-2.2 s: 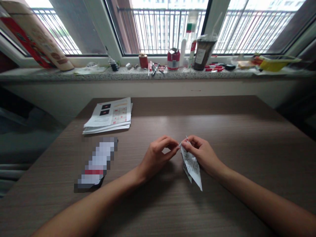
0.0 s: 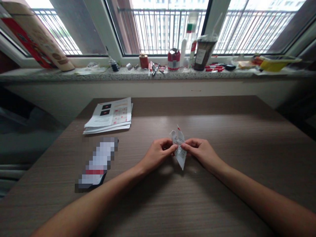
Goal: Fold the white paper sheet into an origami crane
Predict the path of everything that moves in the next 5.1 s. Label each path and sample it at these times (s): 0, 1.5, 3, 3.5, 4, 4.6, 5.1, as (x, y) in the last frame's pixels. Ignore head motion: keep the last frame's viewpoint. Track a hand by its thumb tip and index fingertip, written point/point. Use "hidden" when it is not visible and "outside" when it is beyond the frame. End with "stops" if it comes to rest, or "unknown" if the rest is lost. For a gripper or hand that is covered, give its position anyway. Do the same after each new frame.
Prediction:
white origami crane: (180, 149) (179, 141) (178, 143) (179, 142) (179, 142) (179, 138) (179, 138)
left hand: (179, 146)/(177, 151) (178, 146)/(177, 143) (171, 139)/(171, 139) (171, 139)/(171, 139) (170, 139)/(171, 139) (170, 138)/(170, 135) (168, 136)/(169, 134)
right hand: (182, 145)/(181, 149) (183, 144)/(183, 146) (187, 139)/(186, 140) (188, 139)/(187, 140) (189, 139)/(189, 140) (190, 137)/(189, 141) (192, 137)/(192, 142)

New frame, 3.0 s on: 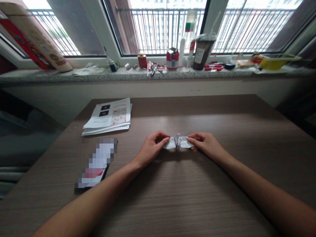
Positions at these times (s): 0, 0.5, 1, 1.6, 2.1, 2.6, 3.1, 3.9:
white origami crane: (178, 143) (178, 142) (179, 142) (178, 138) (178, 138) (176, 137) (175, 137) (200, 118)
left hand: (170, 139)/(170, 139) (170, 139)/(170, 139) (170, 139)/(170, 139) (169, 138)/(170, 135) (167, 136)/(168, 135) (165, 135)/(166, 135) (166, 135)/(167, 134) (168, 141)/(169, 137)
right hand: (187, 139)/(186, 140) (187, 139)/(187, 140) (189, 139)/(188, 140) (189, 137)/(189, 141) (191, 136)/(192, 142) (192, 137)/(190, 135) (193, 138)/(191, 139) (214, 120)/(215, 120)

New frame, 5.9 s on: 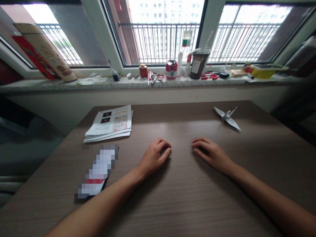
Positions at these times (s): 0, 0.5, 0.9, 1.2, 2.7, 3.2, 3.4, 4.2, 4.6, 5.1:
white printed paper sheet: (111, 121) (111, 121) (111, 121) (111, 121) (114, 121) (121, 122) (134, 125) (177, 146) (177, 156) (180, 158)
left hand: (170, 149)/(172, 149) (170, 150)/(172, 151) (159, 145)/(161, 142) (133, 132)/(134, 128) (121, 127)/(121, 129) (127, 128)/(127, 129) (137, 135)/(137, 137) (168, 168)/(171, 167) (170, 164)/(170, 156) (170, 165)/(168, 143)
right hand: (196, 150)/(192, 148) (194, 153)/(190, 151) (195, 153)/(190, 152) (195, 153)/(190, 152) (194, 153)/(190, 152) (194, 153)/(190, 151) (194, 153)/(190, 151) (194, 152)/(188, 147) (183, 164)/(175, 149) (181, 158)/(176, 142)

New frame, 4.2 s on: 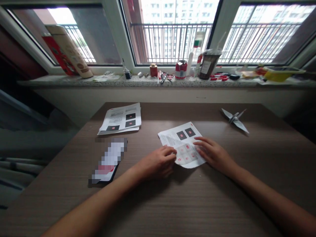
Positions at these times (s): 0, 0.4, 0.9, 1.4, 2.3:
white printed paper sheet: (183, 144) (183, 153) (186, 154) (187, 155) (182, 149)
left hand: (173, 164)/(176, 163) (175, 160)/(176, 153) (176, 161)/(174, 141) (176, 161)/(175, 140) (174, 177)/(180, 153)
right hand: (199, 151)/(194, 145) (188, 162)/(181, 146) (186, 156)/(182, 140) (193, 148)/(192, 132) (199, 172)/(188, 151)

